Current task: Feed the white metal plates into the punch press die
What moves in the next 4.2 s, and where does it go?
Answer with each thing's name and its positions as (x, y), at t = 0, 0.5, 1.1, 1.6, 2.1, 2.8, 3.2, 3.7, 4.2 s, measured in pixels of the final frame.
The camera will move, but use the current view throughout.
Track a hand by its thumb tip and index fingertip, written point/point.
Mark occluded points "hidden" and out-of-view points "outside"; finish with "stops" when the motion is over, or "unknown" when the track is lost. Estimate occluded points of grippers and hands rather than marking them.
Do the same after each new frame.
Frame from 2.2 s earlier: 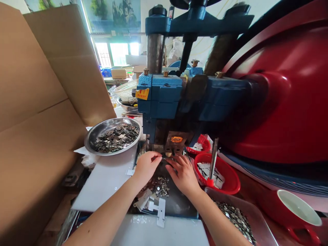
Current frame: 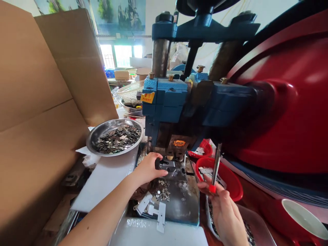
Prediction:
white metal plate: (145, 202) (145, 202) (145, 201) (146, 198) (147, 201) (156, 192) (158, 188) (152, 183) (163, 169)
left hand: (165, 172)/(162, 158) (158, 171)/(157, 161) (144, 207)/(140, 202) (143, 203)/(140, 202) (141, 203)/(141, 201) (152, 187)/(154, 185) (151, 186)/(154, 180) (154, 184)/(155, 177) (165, 170)/(165, 166)
right hand: (221, 188)/(203, 179) (213, 187)/(201, 181) (211, 179)/(197, 172) (214, 190)/(203, 188) (177, 164)/(176, 161) (171, 194)/(166, 195) (174, 171)/(170, 173) stops

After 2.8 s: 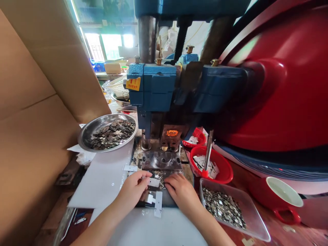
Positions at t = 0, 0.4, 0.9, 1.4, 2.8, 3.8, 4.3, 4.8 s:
white metal plate: (152, 182) (153, 179) (147, 174) (158, 160) (161, 154) stops
left hand: (148, 178)/(150, 176) (147, 178)/(150, 171) (150, 175)/(151, 169) (160, 161)/(160, 157) (150, 176)/(151, 177) (147, 161)/(150, 160) (157, 150)/(159, 150) (154, 151)/(156, 150)
right hand: (167, 183)/(162, 184) (169, 162)/(166, 164) (166, 161)/(165, 164) (167, 163)/(165, 163) (178, 166)/(175, 166) (163, 155)/(161, 153) (167, 163)/(163, 159) (164, 154)/(162, 153)

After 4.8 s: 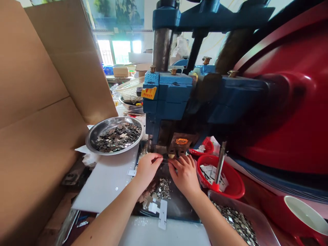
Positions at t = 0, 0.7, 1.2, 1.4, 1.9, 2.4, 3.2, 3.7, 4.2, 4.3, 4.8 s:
white metal plate: (163, 214) (163, 214) (163, 214) (163, 214) (163, 214) (163, 214) (163, 212) (158, 190) (163, 191) (165, 178) (168, 161)
left hand: (160, 158)/(162, 157) (165, 157)/(166, 157) (165, 159)/(165, 158) (164, 159)/(165, 158) (160, 155)/(161, 153) (137, 188)/(140, 182) (165, 231)/(164, 205) (160, 187)/(159, 186) (167, 183)/(168, 175) (164, 175)/(167, 173) (163, 160)/(166, 154)
right hand: (170, 161)/(168, 161) (172, 169)/(169, 163) (171, 167)/(169, 162) (170, 169)/(168, 163) (199, 174)/(192, 171) (208, 176)/(191, 172) (176, 192)/(172, 192) (173, 162)/(170, 164) (171, 187)/(166, 186) (174, 177)/(169, 178) (172, 159)/(169, 156)

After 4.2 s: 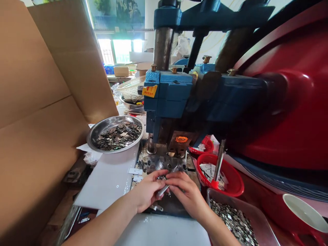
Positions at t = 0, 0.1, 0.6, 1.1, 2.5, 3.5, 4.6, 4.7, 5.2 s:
white metal plate: (163, 189) (165, 176) (168, 160) stops
white metal plate: (135, 172) (135, 172) (135, 172) (135, 172) (135, 172) (151, 184) (159, 235) stops
white metal plate: (138, 179) (138, 179) hidden hidden (150, 188) (157, 236) (175, 242) stops
left hand: (167, 181)/(168, 174) (165, 174)/(167, 172) (164, 159)/(166, 153) (146, 179)/(149, 178) (144, 181)/(140, 194) (150, 186)/(152, 172) (155, 208)/(155, 206) (157, 204)/(156, 204) (156, 189)/(160, 189)
right hand: (171, 185)/(166, 184) (174, 176)/(170, 177) (172, 158)/(169, 155) (187, 171)/(184, 169) (168, 191)/(163, 185) (160, 204)/(156, 202) (184, 202)/(182, 204) (188, 192)/(184, 192) (180, 178)/(178, 174)

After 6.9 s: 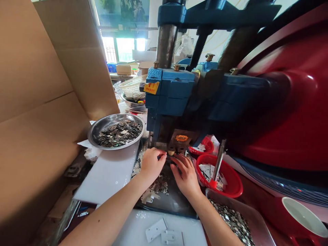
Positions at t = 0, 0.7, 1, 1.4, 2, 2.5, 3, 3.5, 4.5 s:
white metal plate: (156, 230) (156, 230) (156, 230) (156, 230) (156, 230) (156, 230) (158, 226) (159, 194) (163, 177)
left hand: (165, 154)/(166, 154) (163, 155)/(164, 154) (163, 154)/(164, 154) (164, 155)/(165, 155) (160, 153)/(163, 153) (146, 152)/(149, 150) (158, 244)/(159, 218) (154, 193)/(157, 194) (156, 174)/(158, 171)
right hand: (173, 165)/(170, 158) (169, 165)/(168, 159) (170, 164)/(169, 159) (171, 165)/(169, 160) (192, 171)/(189, 168) (211, 181)/(205, 174) (173, 157)/(173, 157) (179, 191)/(176, 190) (173, 158)/(170, 160)

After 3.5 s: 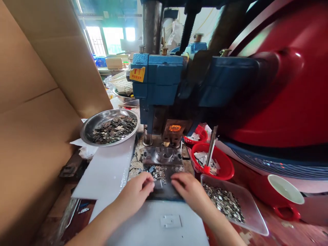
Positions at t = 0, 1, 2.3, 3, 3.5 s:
white metal plate: (157, 184) (160, 168) (164, 150) stops
left hand: (152, 184)/(155, 185) (153, 166)/(155, 163) (150, 154)/(152, 156) (145, 177)/(151, 171) (147, 173)/(148, 174)
right hand: (176, 180)/(173, 179) (169, 149)/(167, 151) (175, 152)/(173, 151) (182, 173)/(180, 172) (175, 169)/(173, 169)

